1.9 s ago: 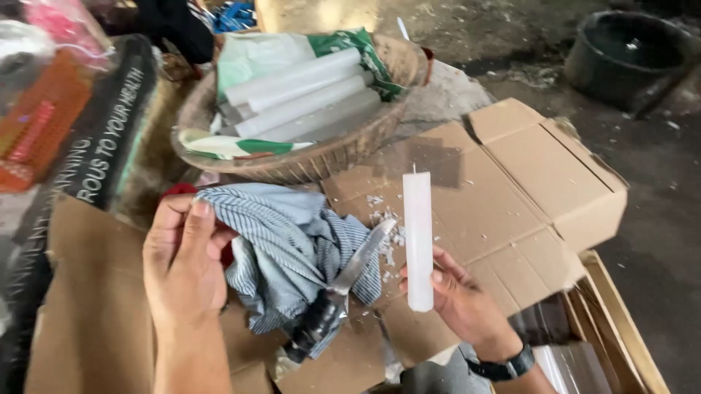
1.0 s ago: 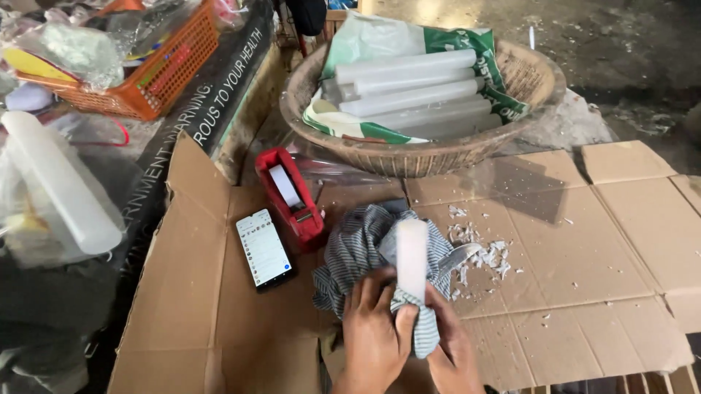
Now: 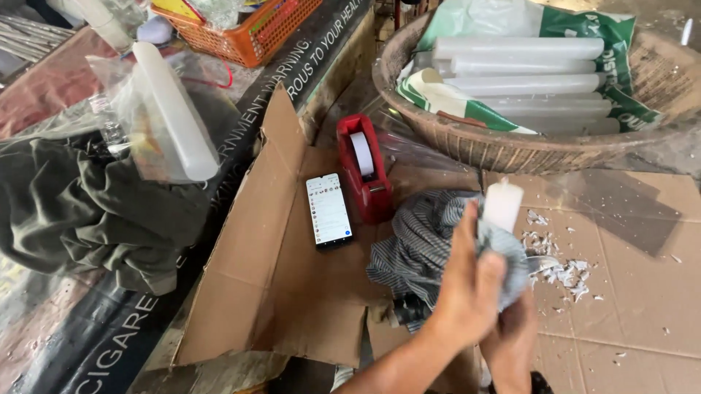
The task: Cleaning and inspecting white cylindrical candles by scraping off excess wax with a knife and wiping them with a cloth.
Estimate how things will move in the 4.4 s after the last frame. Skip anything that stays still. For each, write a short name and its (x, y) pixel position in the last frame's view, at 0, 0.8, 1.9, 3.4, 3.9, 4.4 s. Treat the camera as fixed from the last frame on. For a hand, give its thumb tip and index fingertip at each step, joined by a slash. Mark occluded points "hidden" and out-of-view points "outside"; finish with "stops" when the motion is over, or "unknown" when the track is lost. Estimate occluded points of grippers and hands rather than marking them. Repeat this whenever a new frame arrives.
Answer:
white cylindrical candle: (496, 232) (502, 224) (564, 259) hidden outside outside
clear plastic wrapping sheet: hidden hidden hidden (662, 217) (691, 224) outside
left hand: (495, 255)/(495, 211) (487, 276)/(493, 229) (526, 271)/(516, 254) (656, 189)/(639, 190) (683, 189)/(669, 193) outside
right hand: (480, 295)/(499, 267) (494, 280)/(502, 241) (653, 237)/(598, 238) unknown

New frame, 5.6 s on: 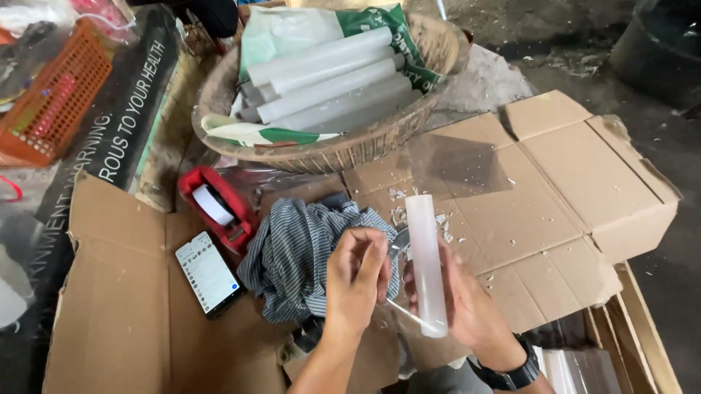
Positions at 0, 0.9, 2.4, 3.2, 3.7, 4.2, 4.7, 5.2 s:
white cylindrical candle: (426, 266) (433, 267) (532, 290) (463, 290) (443, 301) (458, 312) (450, 304) (455, 293)
clear plastic wrapping sheet: (411, 279) (430, 270) (513, 288) (460, 287) (431, 308) (449, 315) (442, 308) (439, 296)
left hand: (380, 239)/(385, 246) (437, 288)/(415, 231) (165, 200)/(181, 230) (233, 237)/(235, 239) (275, 265)/(279, 272) (454, 293)/(448, 301) (466, 306)/(456, 301) (402, 281)/(379, 229)
right hand: (456, 253)/(417, 235) (439, 282)/(425, 236) (540, 275)/(508, 291) (482, 320)/(463, 273) (456, 310)/(437, 267) (458, 314)/(427, 274) (459, 324)/(460, 239) (467, 320)/(447, 267)

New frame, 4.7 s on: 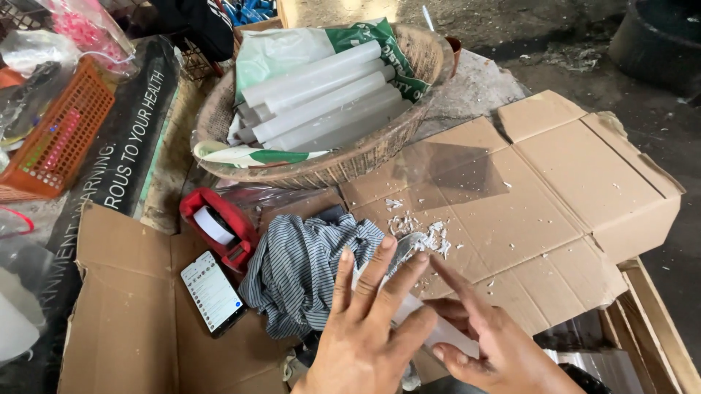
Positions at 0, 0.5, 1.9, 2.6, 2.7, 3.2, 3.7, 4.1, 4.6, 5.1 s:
white cylindrical candle: (425, 323) (434, 309) (447, 284) (435, 286) (435, 286) (427, 286) (462, 288) (443, 288) (426, 293) (419, 307)
clear plastic wrapping sheet: (421, 326) (421, 312) (421, 284) (423, 286) (424, 286) (424, 285) (462, 288) (443, 288) (426, 291) (417, 305)
left hand: (434, 327)/(426, 321) (376, 302)/(356, 248) (375, 271)/(385, 288) (392, 273)/(393, 285) (394, 272)/(392, 285) (408, 278)/(396, 286) (211, 281)/(209, 285) (209, 249)/(222, 250) (225, 290)/(224, 287) (403, 323)/(377, 328)
right hand: (433, 343)/(434, 255) (444, 338)/(428, 282) (474, 278)/(426, 272) (446, 288)/(425, 274) (450, 282)/(422, 269) (443, 285)/(427, 271) (461, 311)/(447, 274) (440, 310)/(429, 269) (434, 301)/(414, 295) (417, 318)/(407, 270)

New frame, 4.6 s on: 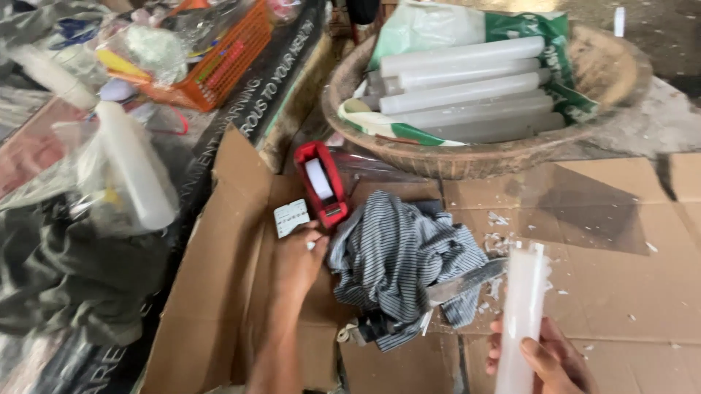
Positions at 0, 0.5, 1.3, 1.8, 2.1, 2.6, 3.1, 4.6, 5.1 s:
white cylindrical candle: (521, 326) (537, 342) (552, 343) (541, 344) (542, 352) (547, 364) (509, 350) (522, 350) (532, 350)
clear plastic wrapping sheet: (521, 324) (535, 339) (553, 341) (542, 342) (542, 350) (547, 362) (509, 348) (522, 350) (532, 350)
left hand: (324, 240)/(323, 237) (527, 353)/(494, 344) (531, 356)/(503, 302) (536, 347)/(512, 344) (530, 368)/(482, 334) (324, 213)/(312, 212) (334, 211)/(334, 209) (513, 321)/(485, 307) (534, 333)/(510, 303)
right hand: (531, 338)/(503, 321) (537, 353)/(528, 297) (557, 357)/(537, 320) (545, 355)/(526, 317) (544, 371)/(515, 343) outside/(518, 348) (505, 362)/(497, 311) (533, 330)/(502, 298) (557, 328)/(553, 302)

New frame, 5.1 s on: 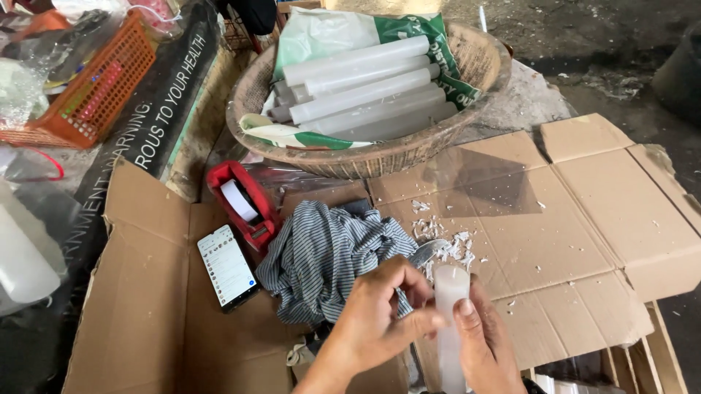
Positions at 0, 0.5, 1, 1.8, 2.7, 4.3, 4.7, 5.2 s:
white cylindrical candle: (452, 326) (448, 354) (502, 316) (445, 302) (461, 293) (531, 290) (552, 308) (535, 329)
clear plastic wrapping sheet: (452, 326) (448, 354) (502, 316) (445, 302) (461, 291) (531, 290) (552, 308) (535, 329)
left hand: (442, 315)/(420, 292) (436, 355)/(411, 324) (233, 240)/(228, 245) (259, 257)/(255, 260) (455, 356)/(415, 342) (366, 333)/(354, 296) (246, 218)/(249, 225) (248, 258)/(247, 259)
right hand: (465, 302)/(464, 276) (467, 344)/(422, 343) (517, 293)/(478, 295) (455, 289)/(419, 274) (474, 298)/(447, 272) (543, 295)/(513, 262) (575, 310)/(551, 270) (555, 315)/(528, 280)

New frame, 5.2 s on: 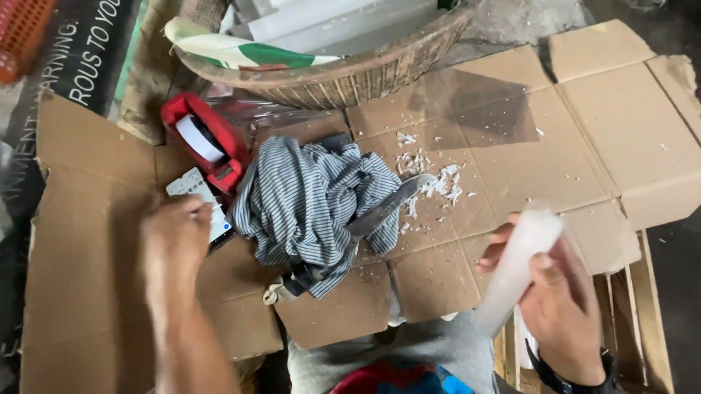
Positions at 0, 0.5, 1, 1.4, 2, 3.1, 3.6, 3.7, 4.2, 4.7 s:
white cylindrical candle: (517, 274) (459, 302) (461, 278) (459, 273) (455, 286) (457, 278) (460, 265) (461, 263) (481, 259) (484, 250)
clear plastic wrapping sheet: (517, 274) (459, 302) (461, 278) (459, 273) (455, 286) (457, 278) (460, 265) (461, 263) (481, 259) (484, 250)
left hand: (211, 207)/(212, 208) (439, 283)/(451, 277) (443, 263)/(449, 251) (444, 275)/(444, 265) (441, 267)/(433, 273) (209, 166)/(214, 173) (218, 202)/(218, 203) (206, 208)/(212, 210) (475, 258)/(493, 253) (494, 257)/(484, 228)
right hand: (541, 259)/(515, 221) (457, 280)/(444, 229) (450, 276)/(438, 240) (448, 288)/(454, 246) (448, 302)/(461, 271) (482, 284)/(469, 256) (478, 269)/(472, 248) (479, 267)/(472, 244) (482, 275)/(482, 237) (478, 265)/(490, 226)

